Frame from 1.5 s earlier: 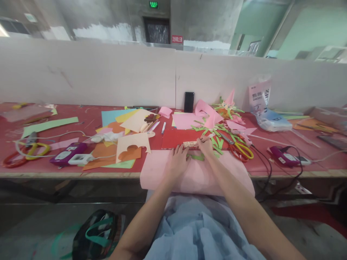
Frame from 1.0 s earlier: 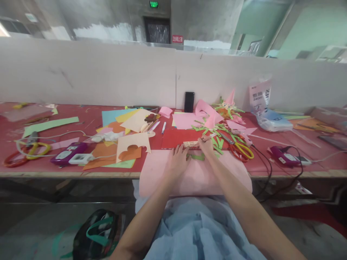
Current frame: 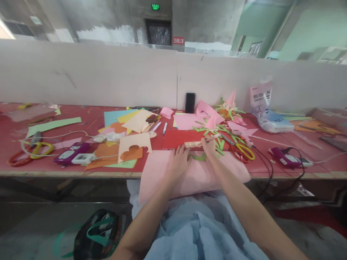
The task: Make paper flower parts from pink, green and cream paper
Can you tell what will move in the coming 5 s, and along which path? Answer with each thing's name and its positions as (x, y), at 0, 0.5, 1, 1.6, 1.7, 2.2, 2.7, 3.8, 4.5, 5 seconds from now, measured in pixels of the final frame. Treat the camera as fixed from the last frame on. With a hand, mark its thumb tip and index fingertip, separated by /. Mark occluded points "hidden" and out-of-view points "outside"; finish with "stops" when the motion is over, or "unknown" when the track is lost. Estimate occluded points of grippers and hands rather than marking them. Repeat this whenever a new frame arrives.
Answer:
right hand: (202, 139)/(204, 141) (200, 139)/(203, 142) (201, 134)/(202, 138) (206, 135)/(204, 135) (205, 135)/(203, 136) (205, 134)/(203, 134) (196, 137)/(196, 140) (196, 137)/(200, 143) stops

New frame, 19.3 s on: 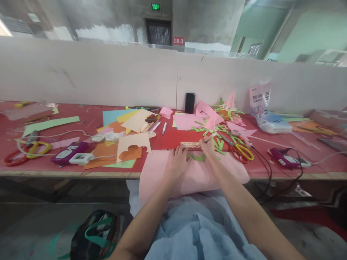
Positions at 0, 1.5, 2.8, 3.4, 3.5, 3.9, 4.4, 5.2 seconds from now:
right hand: (200, 140)/(203, 143) (200, 140)/(202, 144) (207, 134)/(205, 140) (202, 134)/(202, 141) (202, 134)/(202, 141) (201, 135)/(202, 140) (197, 136)/(200, 142) (197, 137)/(201, 142)

